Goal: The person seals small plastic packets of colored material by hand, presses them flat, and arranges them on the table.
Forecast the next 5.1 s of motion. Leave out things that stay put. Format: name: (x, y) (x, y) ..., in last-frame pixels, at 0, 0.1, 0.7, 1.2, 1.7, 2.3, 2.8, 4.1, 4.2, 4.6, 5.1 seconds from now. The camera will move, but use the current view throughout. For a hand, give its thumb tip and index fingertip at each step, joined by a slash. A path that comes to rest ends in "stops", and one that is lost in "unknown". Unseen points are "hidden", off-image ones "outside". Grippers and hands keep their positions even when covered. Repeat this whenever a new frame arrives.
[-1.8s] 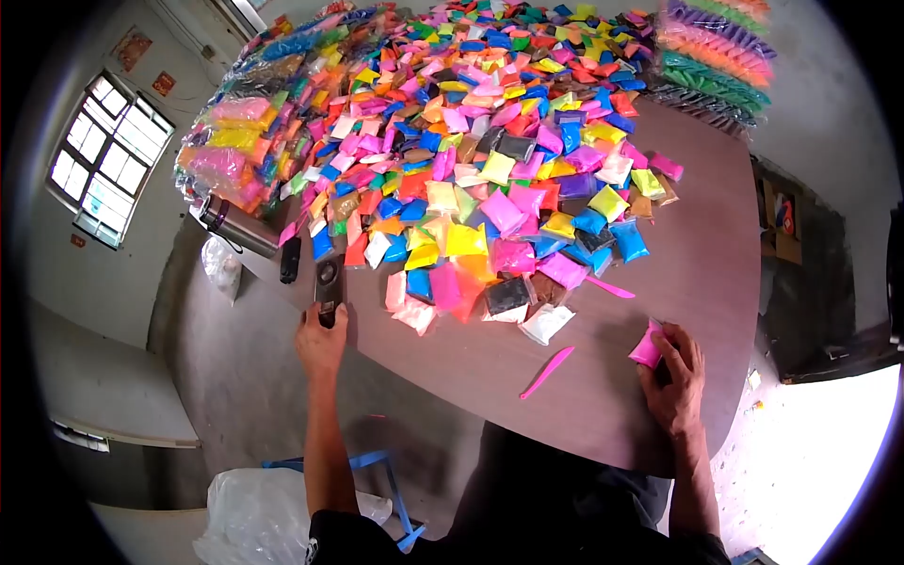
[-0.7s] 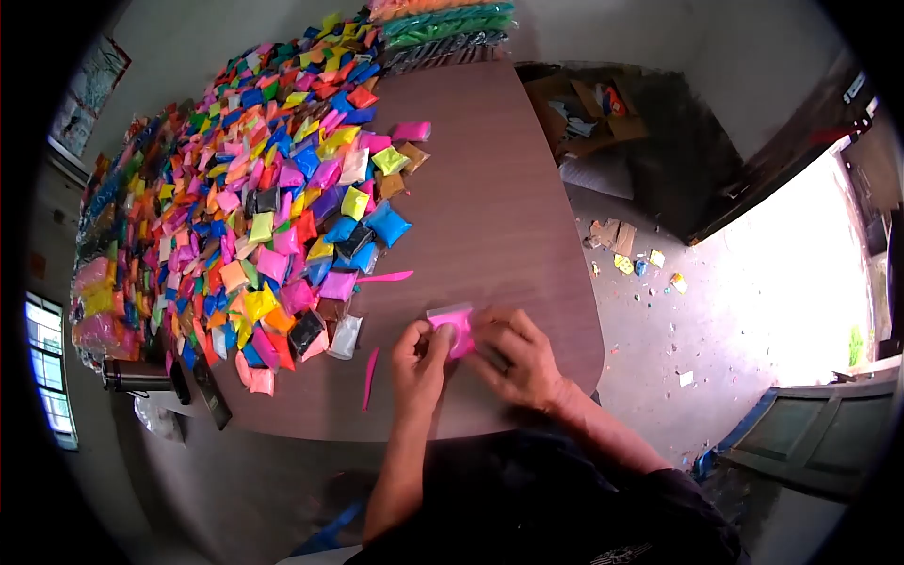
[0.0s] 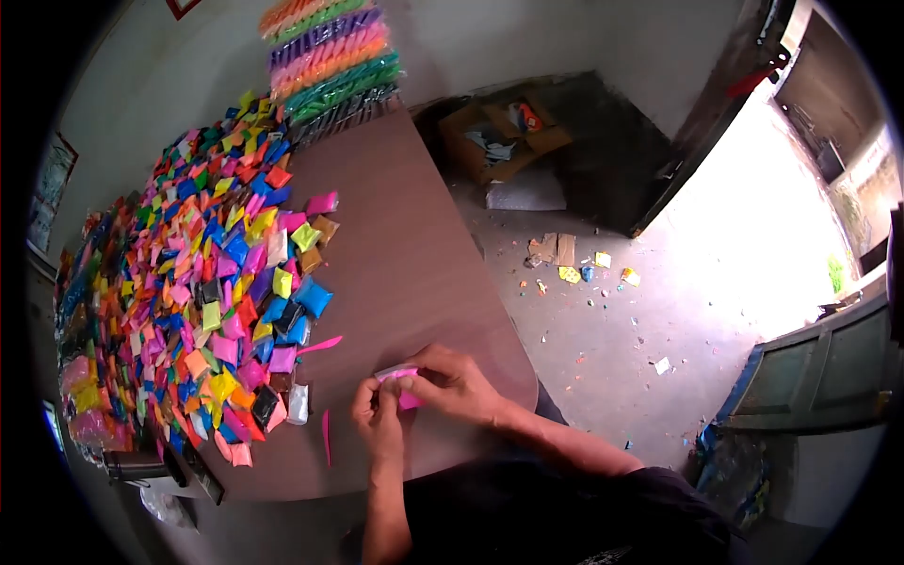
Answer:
left hand: (389, 380)/(395, 381) (388, 381)/(394, 383) (392, 380)/(403, 377) (401, 375)/(406, 387) (398, 381)/(400, 392) (394, 384)/(397, 392) (393, 381)/(401, 382) (400, 382)/(401, 383) (403, 381)/(402, 382) (399, 383)/(404, 397) (396, 382)/(401, 383)
right hand: (407, 381)/(404, 371) (408, 379)/(402, 370) (409, 375)/(407, 363) (413, 362)/(412, 355) (412, 369)/(402, 357) (405, 378)/(398, 370) (402, 376)/(401, 373) (408, 370)/(402, 362) (409, 369)/(404, 361) (412, 370)/(406, 358) (409, 376)/(403, 365)

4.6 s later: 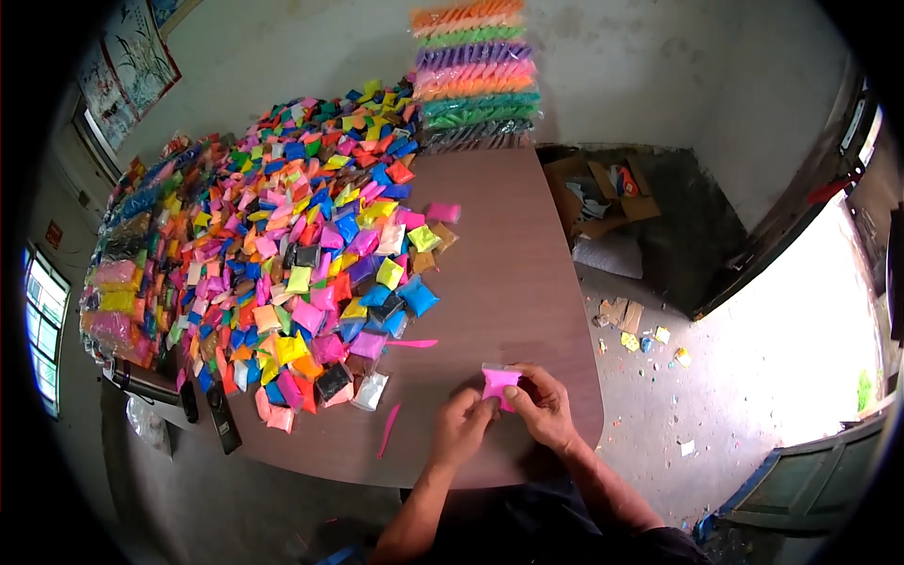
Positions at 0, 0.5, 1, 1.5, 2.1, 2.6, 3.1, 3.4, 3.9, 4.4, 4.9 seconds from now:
small pink packet: (500, 386) (496, 391) (497, 402) (495, 407) (498, 401) (502, 396) (502, 390) (498, 389) (498, 392) (491, 384) (445, 387)
left hand: (495, 397)/(491, 411) (494, 396)/(495, 398) (490, 395)/(490, 401) (487, 398)/(490, 397) (491, 400)/(493, 399) (496, 401)/(494, 401) (493, 398)/(490, 403) (489, 399)/(488, 395) (485, 400)/(482, 398) (478, 399)/(471, 395) (439, 399)/(426, 386)

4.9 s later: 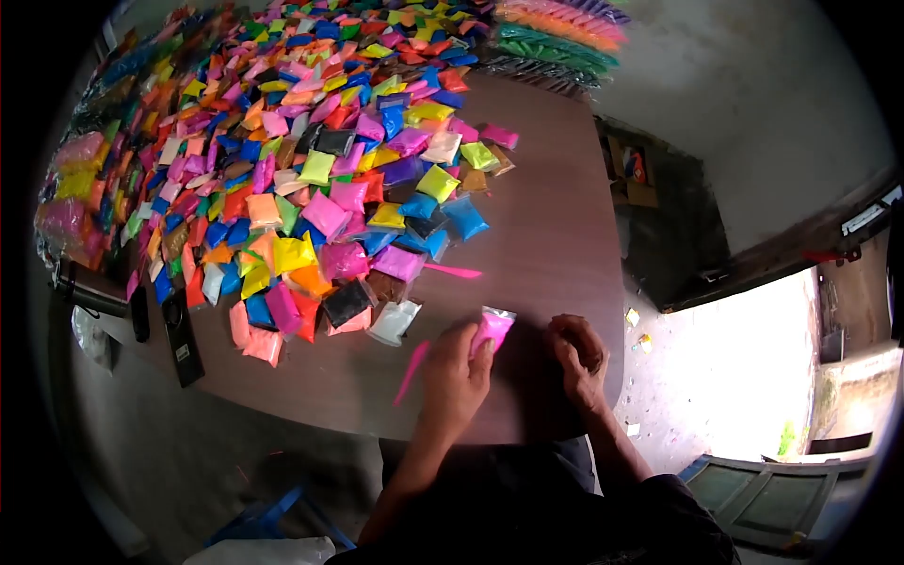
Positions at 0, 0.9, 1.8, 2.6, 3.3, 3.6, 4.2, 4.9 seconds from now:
left hand: (490, 342)/(475, 325) (480, 359)/(472, 342) stops
right hand: (560, 343)/(554, 324) (573, 309)/(587, 276) (582, 310)/(588, 279) (580, 309)/(588, 283) (571, 313)/(580, 282) (578, 312)/(583, 283) (586, 305)/(584, 282) (585, 307)/(585, 282)

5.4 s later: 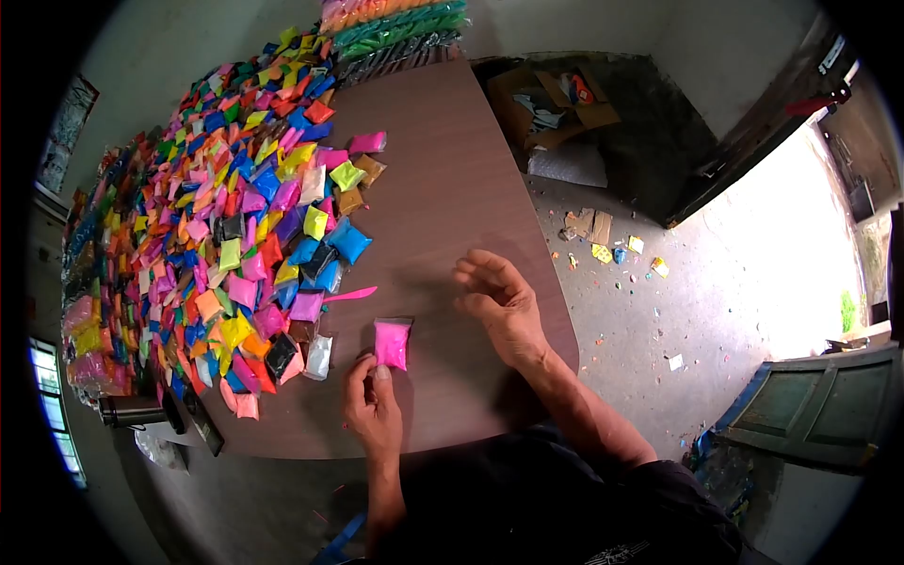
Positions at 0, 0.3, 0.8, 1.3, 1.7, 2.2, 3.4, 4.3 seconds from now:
left hand: (380, 371)/(373, 359) (380, 371)/(373, 359) (381, 371)/(373, 359) (381, 372)/(372, 359) (380, 371)/(373, 359) (381, 372)/(372, 359) (369, 373)/(362, 360) (358, 380)/(356, 359)
right hand: (468, 298)/(469, 255) (466, 299)/(469, 255) (468, 295)/(470, 255) (471, 289)/(471, 255) (482, 280)/(465, 264) (482, 286)/(468, 256) (491, 295)/(473, 253) (492, 294)/(472, 254)

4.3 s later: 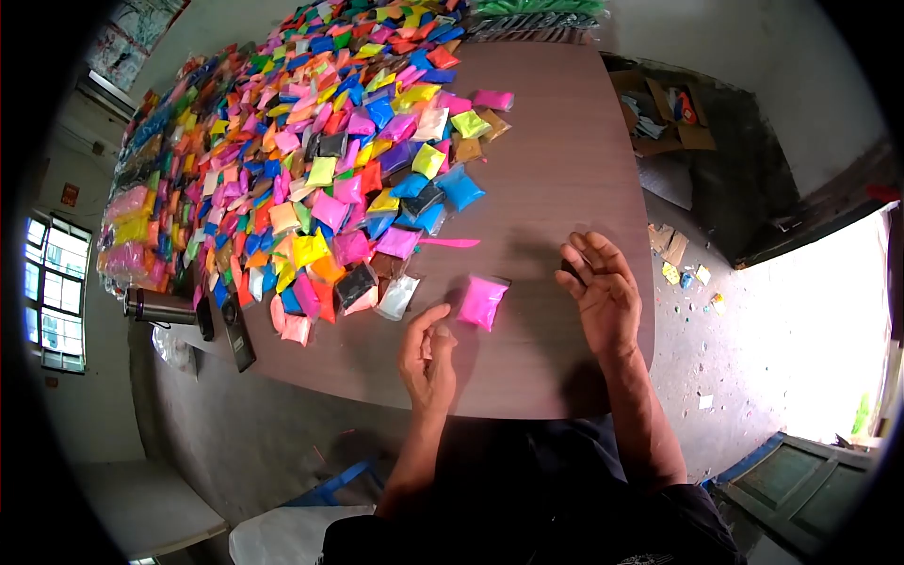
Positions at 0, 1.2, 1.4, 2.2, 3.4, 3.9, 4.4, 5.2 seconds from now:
left hand: (442, 329)/(445, 307) (427, 335)/(439, 309) (426, 336)/(440, 309) (425, 334)/(437, 310) (420, 333)/(433, 311) (416, 334)/(429, 310) (411, 332)/(423, 311) (399, 342)/(414, 341)

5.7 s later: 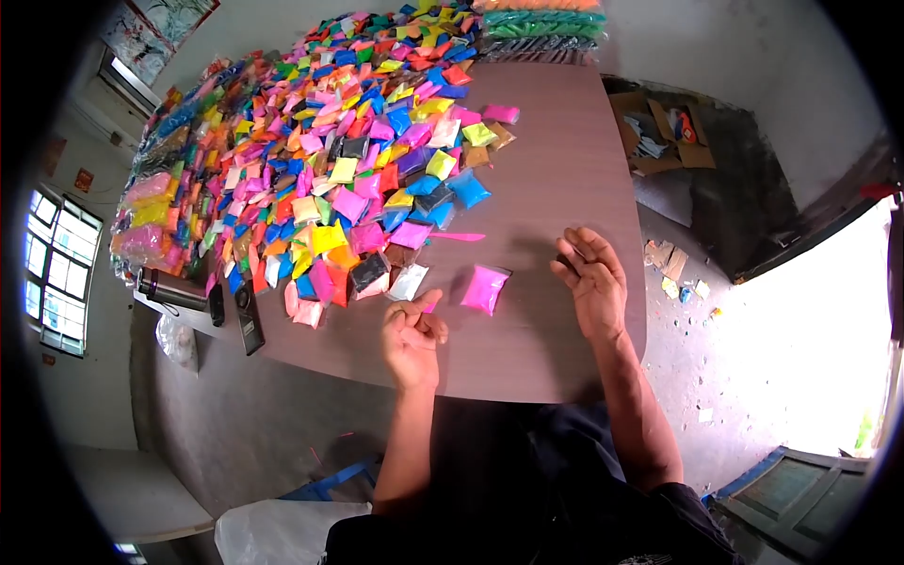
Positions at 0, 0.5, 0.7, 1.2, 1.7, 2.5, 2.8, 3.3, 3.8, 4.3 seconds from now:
small pink packet: (484, 288) (484, 288) (484, 288) (484, 288) (484, 288) (523, 280) (525, 278) (537, 270) (542, 268) (553, 263)
left hand: (396, 315)/(412, 314) (404, 302)/(421, 297) (408, 298)/(424, 292) (399, 286)/(432, 275) (412, 276)/(445, 267) (528, 285)/(522, 259) (523, 262)/(523, 266) (533, 257)/(531, 265) (538, 264)/(531, 278) (543, 267)/(534, 276)
right hand: (585, 263)/(580, 230) (583, 269)/(576, 232) (583, 270)/(577, 232) (579, 271)/(571, 234) (567, 275)/(556, 243) (541, 278)/(540, 264) (542, 274)/(542, 262) (555, 257)/(552, 255) (557, 257)/(550, 253) (562, 259)/(560, 250)

